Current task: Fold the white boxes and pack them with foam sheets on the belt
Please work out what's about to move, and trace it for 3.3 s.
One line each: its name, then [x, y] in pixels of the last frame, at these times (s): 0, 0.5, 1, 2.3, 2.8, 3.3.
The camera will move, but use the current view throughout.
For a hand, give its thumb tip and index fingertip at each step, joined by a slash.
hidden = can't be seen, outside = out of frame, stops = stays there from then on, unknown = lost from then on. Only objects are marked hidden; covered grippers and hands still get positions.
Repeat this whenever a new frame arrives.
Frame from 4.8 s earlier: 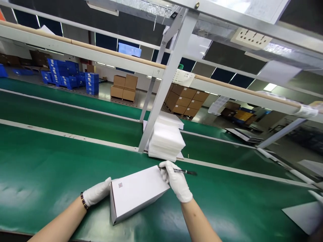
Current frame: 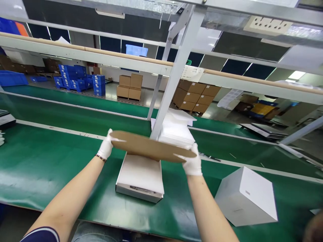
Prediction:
black pen: [209, 157] [187, 175] [167, 174] [176, 215] [171, 165] hidden
white cardboard box: [141, 173] [140, 182] [144, 192] [146, 177] [146, 155] [148, 182]
right hand: [194, 142]/[188, 149] [174, 161]/[161, 162] [158, 161]/[158, 166] [169, 186]/[174, 198] [167, 156]/[168, 162] unknown

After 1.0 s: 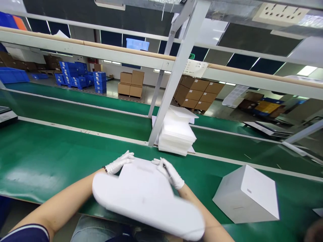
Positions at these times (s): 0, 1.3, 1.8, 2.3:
black pen: [167, 171] [175, 211] [171, 162] hidden
white cardboard box: [144, 188] [146, 173] [146, 152] [147, 179]
left hand: [136, 159]/[136, 157] [127, 173]/[124, 158] [130, 143]/[126, 137] [132, 162]/[128, 148]
right hand: [158, 158]/[158, 163] [168, 183]/[173, 195] [167, 153]/[168, 159] unknown

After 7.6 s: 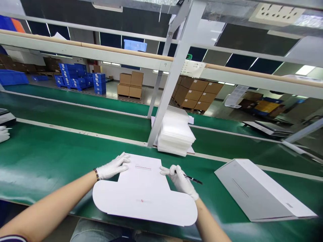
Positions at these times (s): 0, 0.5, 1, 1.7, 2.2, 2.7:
black pen: [189, 177] [169, 231] [176, 212] [177, 209] [177, 206] [176, 147]
white cardboard box: [143, 185] [142, 192] [145, 175] [144, 175] [140, 171] [149, 175]
left hand: [129, 165]/[131, 162] [126, 198]/[124, 177] [125, 169]/[122, 158] [118, 164]/[121, 160] [133, 157]/[138, 154] [136, 173]/[144, 165]
right hand: [178, 168]/[174, 178] [162, 212]/[168, 213] [168, 186]/[171, 194] unknown

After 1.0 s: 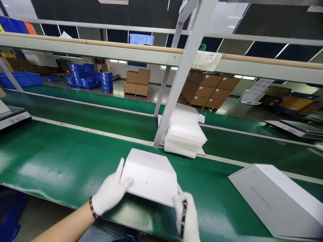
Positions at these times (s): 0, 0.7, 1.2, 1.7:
black pen: [183, 216] [184, 213] [185, 210] [185, 147]
white cardboard box: [150, 176] [149, 176] [145, 171] [154, 177]
left hand: [129, 168]/[127, 155] [123, 162]/[126, 157] [138, 155]/[143, 153] [141, 172]/[149, 164]

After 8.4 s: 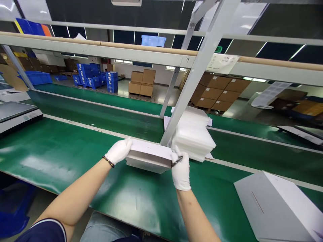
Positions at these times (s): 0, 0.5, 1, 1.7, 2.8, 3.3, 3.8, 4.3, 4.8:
black pen: [177, 161] [183, 184] [194, 222] [191, 157] outside [198, 136] [200, 136] [170, 182] [169, 182]
white cardboard box: [149, 156] [147, 176] [151, 179] [158, 184] [273, 198] stops
white foam sheet: hidden hidden hidden hidden hidden [192, 129] [192, 129] [162, 160] [165, 158]
left hand: [132, 139]/[131, 136] [122, 160]/[125, 154] [141, 158]/[148, 158] [136, 176]/[150, 168] [199, 214]/[204, 201] [158, 177]/[157, 166] [156, 172]/[154, 163] [151, 164]/[152, 161] [150, 164]/[154, 163]

